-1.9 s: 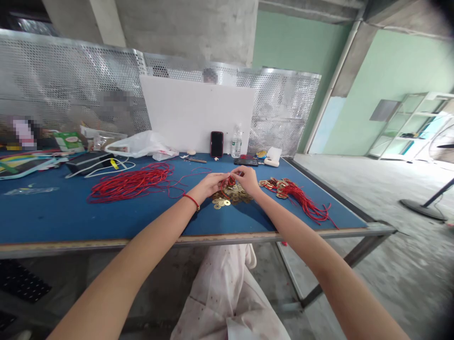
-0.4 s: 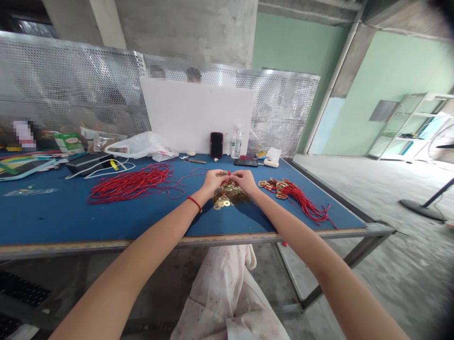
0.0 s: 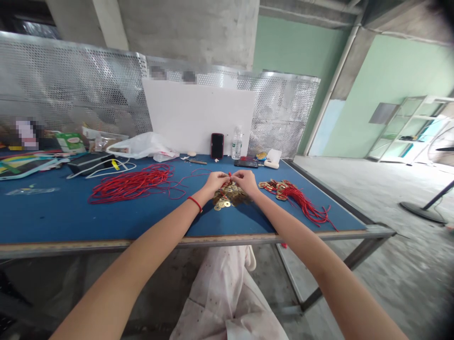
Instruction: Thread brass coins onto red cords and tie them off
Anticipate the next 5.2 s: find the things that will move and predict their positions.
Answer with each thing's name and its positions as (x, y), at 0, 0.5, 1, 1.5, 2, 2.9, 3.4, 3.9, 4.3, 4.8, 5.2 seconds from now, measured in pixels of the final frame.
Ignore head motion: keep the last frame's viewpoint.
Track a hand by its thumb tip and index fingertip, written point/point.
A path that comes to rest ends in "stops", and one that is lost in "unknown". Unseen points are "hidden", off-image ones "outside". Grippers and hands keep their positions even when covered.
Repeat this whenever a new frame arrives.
left hand: (233, 179)/(231, 181) (232, 177)/(230, 178) (231, 175)/(228, 176) (231, 175)/(228, 175) (230, 175)/(225, 174) (235, 178)/(231, 177) (234, 178)/(232, 179) (231, 175)/(231, 176) (232, 176)/(229, 177) (228, 172)/(225, 173) (231, 177)/(226, 177)

